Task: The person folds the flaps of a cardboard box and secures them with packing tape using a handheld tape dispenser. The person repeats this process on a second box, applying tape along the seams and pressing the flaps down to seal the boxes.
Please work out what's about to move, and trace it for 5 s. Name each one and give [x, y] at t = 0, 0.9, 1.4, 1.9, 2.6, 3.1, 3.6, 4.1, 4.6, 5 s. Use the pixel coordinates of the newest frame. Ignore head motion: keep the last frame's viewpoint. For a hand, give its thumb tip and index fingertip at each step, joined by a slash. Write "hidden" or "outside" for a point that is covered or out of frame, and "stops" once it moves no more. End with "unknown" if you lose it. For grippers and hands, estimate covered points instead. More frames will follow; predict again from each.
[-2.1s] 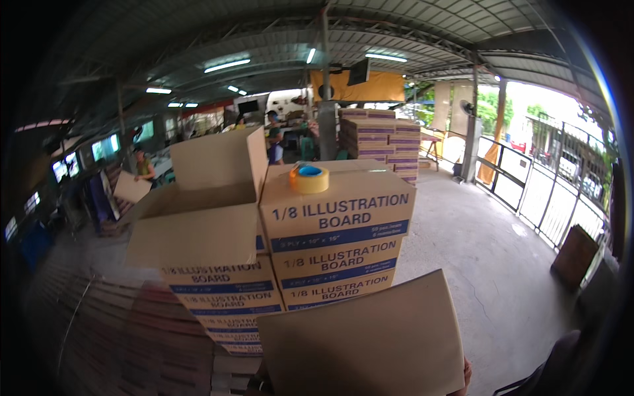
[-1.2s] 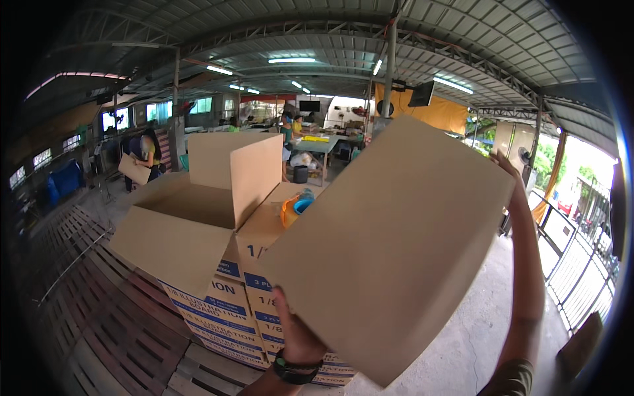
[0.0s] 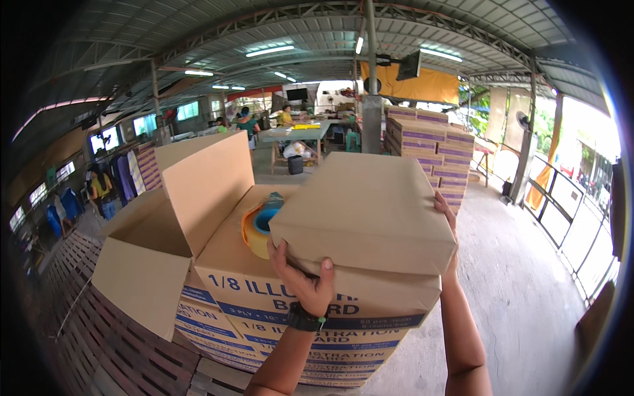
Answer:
brown paper-wrapped pack: [362, 213] [356, 326] [326, 356] [142, 357] [85, 298] [114, 261] [117, 244] [139, 220] [164, 216] [218, 227]
brown paper-wrapped pack: [376, 290] hidden hidden [363, 231] stops
left hand: [326, 260]/[279, 241] [205, 341]/[234, 306] [273, 359]/[295, 350] [162, 388]/[178, 379] [83, 314]/[98, 302] [113, 263]/[126, 263] [87, 265]/[107, 232] [133, 248]/[140, 238] [152, 243]/[163, 247] [198, 200]/[205, 198]
right hand: [428, 226]/[434, 200] [520, 349]/[500, 300] outside/[442, 332] outside/[230, 371] [136, 333]/[164, 288] [145, 304]/[181, 271] [175, 339]/[215, 309] [178, 274]/[183, 258] [189, 263]/[199, 252] [192, 263]/[201, 253]

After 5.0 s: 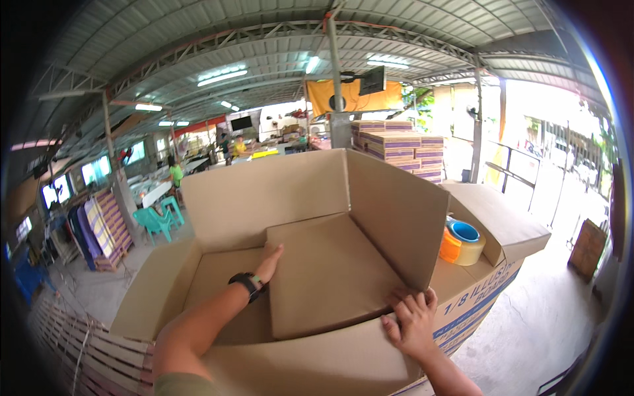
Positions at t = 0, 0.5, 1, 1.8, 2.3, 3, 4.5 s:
brown paper-wrapped pack: [498, 218] [498, 218] [498, 218] [498, 218] [504, 221] [497, 225] [509, 239]
left hand: [282, 245]/[272, 243] [292, 253]/[274, 245] [319, 269]/[305, 249] [322, 333]/[305, 319] [516, 261]/[511, 244] [481, 235]/[473, 213] [519, 275]/[491, 260]
right hand: [384, 319]/[393, 301] [389, 319]/[394, 307] [407, 307]/[406, 299] [507, 302]/[506, 296] [539, 233]/[535, 226] [538, 232]/[533, 227] [558, 251]/[541, 237]

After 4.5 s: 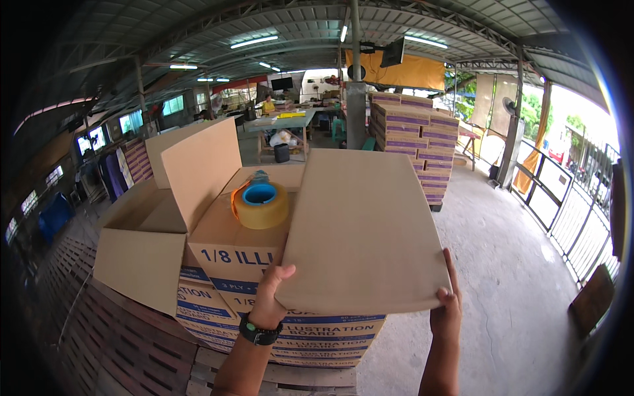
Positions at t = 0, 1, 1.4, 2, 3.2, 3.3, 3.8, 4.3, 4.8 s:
brown paper-wrapped pack: [362, 230] [356, 297] [301, 306] [79, 336] [90, 232] [90, 229] [93, 223] [120, 202] [123, 206]
left hand: [288, 271]/[294, 240] [306, 322]/[305, 305] [252, 345]/[253, 324] [108, 355]/[116, 341] [78, 219]/[93, 203] [77, 219]/[93, 203] [84, 225]/[100, 215] [111, 221]/[114, 216] [117, 234]/[123, 226]
right hand: [443, 290]/[443, 252] [406, 324]/[402, 320] [371, 328]/[369, 303] [122, 387]/[88, 326] [97, 265]/[109, 245] [95, 256]/[113, 238] [103, 241]/[116, 233] [137, 225]/[145, 215] [134, 235]/[143, 228]

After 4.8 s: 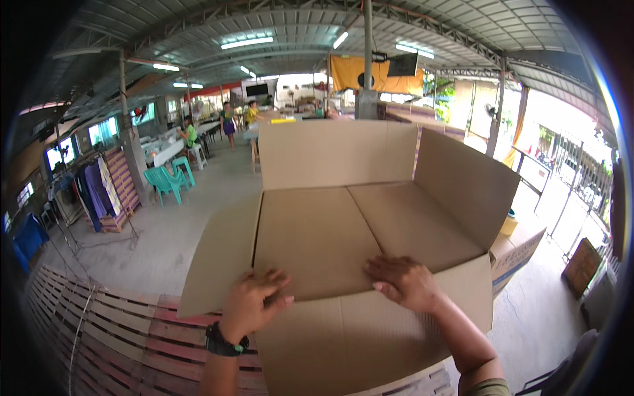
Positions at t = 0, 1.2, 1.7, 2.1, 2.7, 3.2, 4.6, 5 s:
printed cardboard illustration board box: [357, 262] [357, 262] [357, 262] [357, 262] [357, 262] [357, 262] [370, 270] [375, 249]
left hand: [292, 300]/[285, 280] [300, 302]/[286, 278] [286, 295]/[279, 287] [277, 295]/[276, 289] [276, 293]/[272, 288] [186, 321]/[183, 304] [399, 271]/[403, 249] [381, 268]/[398, 246]
right hand: [376, 287]/[372, 270] [349, 148]/[346, 160] [337, 184]/[342, 182] [334, 185]/[341, 185] [339, 186]/[339, 182] [527, 214]/[525, 208] [472, 352]/[471, 336] [460, 289]/[490, 257]

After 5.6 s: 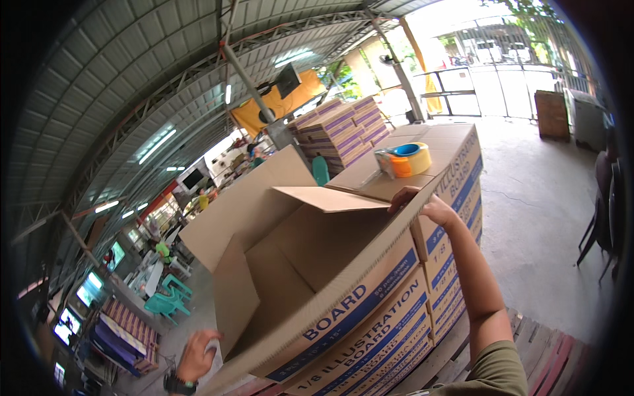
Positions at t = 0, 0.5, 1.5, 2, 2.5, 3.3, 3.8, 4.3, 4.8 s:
printed cardboard illustration board box: [312, 267] [319, 267] [315, 269] [325, 275] [331, 275] [332, 282] [331, 279] [329, 287] [328, 272]
left hand: [224, 350]/[223, 336] [226, 351]/[224, 343] [238, 323]/[230, 314] [244, 321]/[231, 305] [243, 312]/[224, 296] [213, 287]/[207, 275] [238, 282]/[246, 283] [226, 308]/[236, 309] [227, 309]/[235, 311]
right hand: [407, 207]/[397, 200] [380, 183]/[386, 180] [229, 207]/[224, 191] [274, 250]/[283, 241] [244, 257]/[250, 248] [242, 260]/[247, 251] [250, 260]/[257, 250] [238, 272]/[246, 262] [281, 225]/[292, 220]

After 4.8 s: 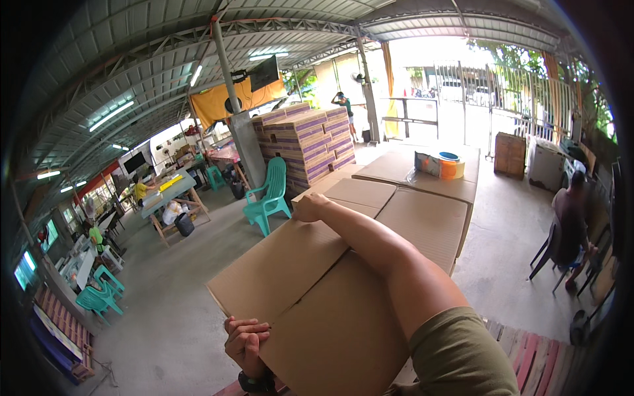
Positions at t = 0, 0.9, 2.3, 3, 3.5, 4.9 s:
printed cardboard illustration board box: [332, 277] [329, 302] [332, 288] [340, 283] [326, 285] [334, 276]
orange and blue tape dispenser with tape roll: [442, 164] [442, 164] [389, 168] [269, 277] [268, 276] [407, 155]
left hand: [257, 336]/[266, 337] [259, 334]/[261, 339] [260, 332]/[260, 335] [233, 346]/[212, 321] [204, 333]/[192, 314] [210, 323]/[198, 308]
right hand: [293, 217]/[303, 213] [306, 194]/[305, 178] [403, 168]/[399, 126] [284, 257]/[244, 239] [265, 273]/[226, 248] [414, 144]/[403, 133]

